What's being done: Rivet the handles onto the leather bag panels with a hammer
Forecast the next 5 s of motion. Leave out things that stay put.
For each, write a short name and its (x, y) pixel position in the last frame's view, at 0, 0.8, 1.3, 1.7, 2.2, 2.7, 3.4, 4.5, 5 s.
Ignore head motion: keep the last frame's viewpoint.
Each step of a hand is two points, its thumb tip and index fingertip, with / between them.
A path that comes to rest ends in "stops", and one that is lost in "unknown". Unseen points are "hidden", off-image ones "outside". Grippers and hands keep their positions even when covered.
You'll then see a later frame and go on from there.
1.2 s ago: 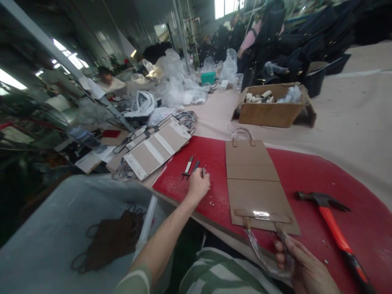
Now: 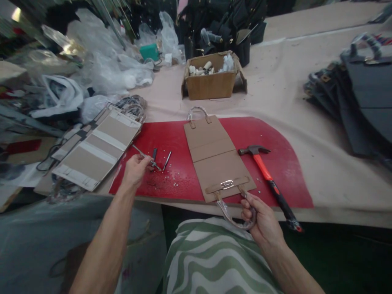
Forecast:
tan leather bag panel with handles: (214, 158) (215, 162) (216, 159) (215, 156) (211, 153) (211, 150) (209, 151) (208, 153) (211, 155)
two-pronged metal punch: (146, 157) (177, 170) (192, 172) (182, 170) (180, 169) (179, 169) (178, 170) (185, 170) (183, 172)
left hand: (152, 157)/(150, 159) (186, 175)/(185, 170) (201, 177)/(200, 174) (192, 175)/(192, 170) (190, 173)/(190, 169) (187, 173)/(187, 171) (187, 175)/(188, 171) (194, 175)/(194, 172) (193, 178)/(194, 174)
right hand: (245, 195)/(246, 194) (227, 214)/(220, 208) (214, 187)/(208, 193) (209, 187)/(208, 183) (208, 182)/(205, 184) (207, 183)/(206, 170) (206, 185)/(205, 172) (203, 191)/(203, 197) (206, 197)/(205, 199)

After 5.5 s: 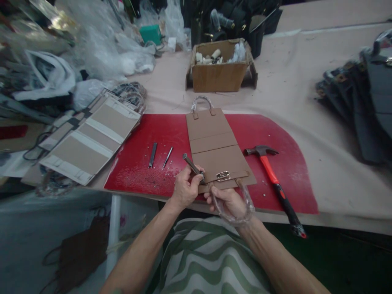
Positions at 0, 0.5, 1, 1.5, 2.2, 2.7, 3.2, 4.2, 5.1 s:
claw hammer with orange and black handle: (273, 180) (273, 180) (275, 181) (296, 175) (279, 193) (279, 184) (282, 189) stops
two-pronged metal punch: (194, 167) (201, 179) (205, 178) (208, 178) (208, 178) (205, 181) (190, 173) (213, 159) (218, 162)
left hand: (200, 176)/(202, 170) (206, 186)/(208, 179) (208, 185)/(211, 181) (209, 185)/(213, 180) (207, 185)/(211, 182) (208, 187)/(211, 180) (202, 177)/(202, 173) (225, 166)/(226, 164) (228, 170)/(230, 166)

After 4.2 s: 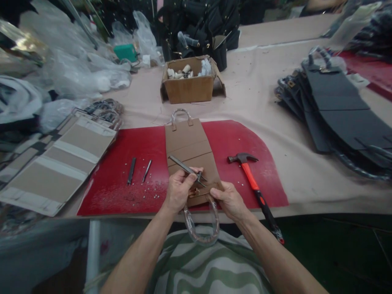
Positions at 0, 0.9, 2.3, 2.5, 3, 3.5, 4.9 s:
claw hammer with orange and black handle: (254, 186) (254, 186) (254, 186) (254, 186) (254, 186) (256, 190) (256, 177)
two-pronged metal punch: (186, 168) (191, 169) (199, 174) (201, 175) (208, 179) (213, 182) (212, 182)
left hand: (196, 174)/(198, 171) (200, 176)/(202, 173) (203, 180)/(206, 175) (206, 181)/(208, 178) (210, 185)/(212, 184) (211, 187)/(215, 187) (211, 186)/(215, 185)
right hand: (211, 190)/(211, 193) (210, 189)/(206, 187) (210, 194)/(208, 193) (213, 196)/(211, 197) (241, 194)/(239, 193) (253, 193)/(251, 191) (234, 182)/(232, 175)

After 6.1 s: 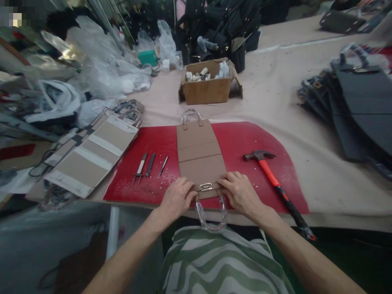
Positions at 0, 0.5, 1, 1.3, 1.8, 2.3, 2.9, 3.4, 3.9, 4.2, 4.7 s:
tan leather bag panel with handles: (200, 158) (199, 159) (199, 159) (200, 158) (199, 157) (200, 157) (200, 157) (200, 159) (201, 166) (201, 166) (203, 170)
dark flat chisel punch: (150, 165) (150, 165) (150, 165) (150, 165) (153, 159) (152, 162) (188, 178) (191, 181) (192, 184) stops
left hand: (192, 188)/(191, 188) (188, 195)/(196, 193) (185, 198)/(196, 196) (181, 192)/(190, 186) (154, 163)/(151, 162) (156, 160)/(152, 160) (193, 181)/(189, 177) (196, 185)/(193, 181) (198, 189)/(194, 185) (202, 188)/(198, 184) (202, 188)/(195, 182)
right hand: (224, 187)/(220, 185) (220, 188)/(218, 192) (225, 187)/(218, 194) (215, 199)/(212, 191) (215, 196)/(211, 189) (215, 197)/(212, 191) (220, 197)/(222, 183) (228, 212)/(232, 196) (220, 218)/(216, 216) (213, 209)/(205, 210) (209, 205)/(202, 209)

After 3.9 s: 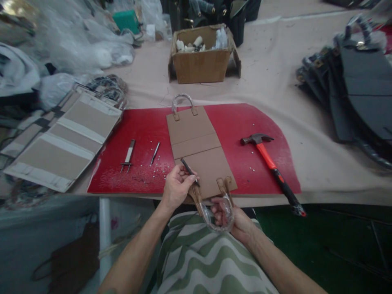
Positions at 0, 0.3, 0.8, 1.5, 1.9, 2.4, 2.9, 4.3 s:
right hand: (218, 203)/(214, 201) (212, 194)/(203, 196) (207, 191)/(201, 195) (208, 193)/(206, 210) (206, 193)/(205, 210) (204, 191)/(204, 207) (202, 188)/(202, 205) (195, 197)/(192, 193)

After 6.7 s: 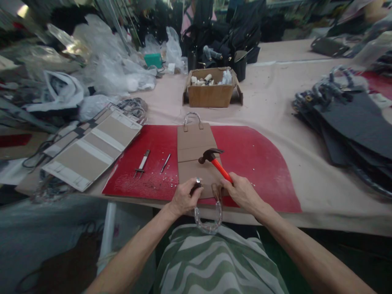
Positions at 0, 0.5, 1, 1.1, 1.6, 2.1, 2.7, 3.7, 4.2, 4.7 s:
claw hammer with orange and black handle: (229, 179) (225, 179) (225, 178) (225, 179) (225, 178) (226, 179) (256, 183) (258, 200) (224, 176) (224, 177)
dark flat chisel punch: (197, 184) (193, 186) (195, 184) (195, 184) (200, 185) (200, 183) (203, 185) (205, 185) (199, 179) (159, 164)
left hand: (200, 190)/(202, 184) (196, 187)/(198, 183) (199, 186)/(201, 183) (199, 186)/(202, 182) (203, 187)/(206, 184) (203, 187)/(206, 183) (205, 189)/(207, 187) (204, 190)/(209, 187) (203, 183)/(203, 181) (162, 169)/(159, 172)
right hand: (224, 179)/(227, 185) (218, 181)/(223, 182) (218, 182)/(224, 183) (218, 182)/(224, 183) (218, 181)/(224, 183) (219, 180)/(224, 182) (250, 185)/(257, 198) (252, 203)/(260, 212) (218, 182)/(221, 181) (218, 181)/(221, 182)

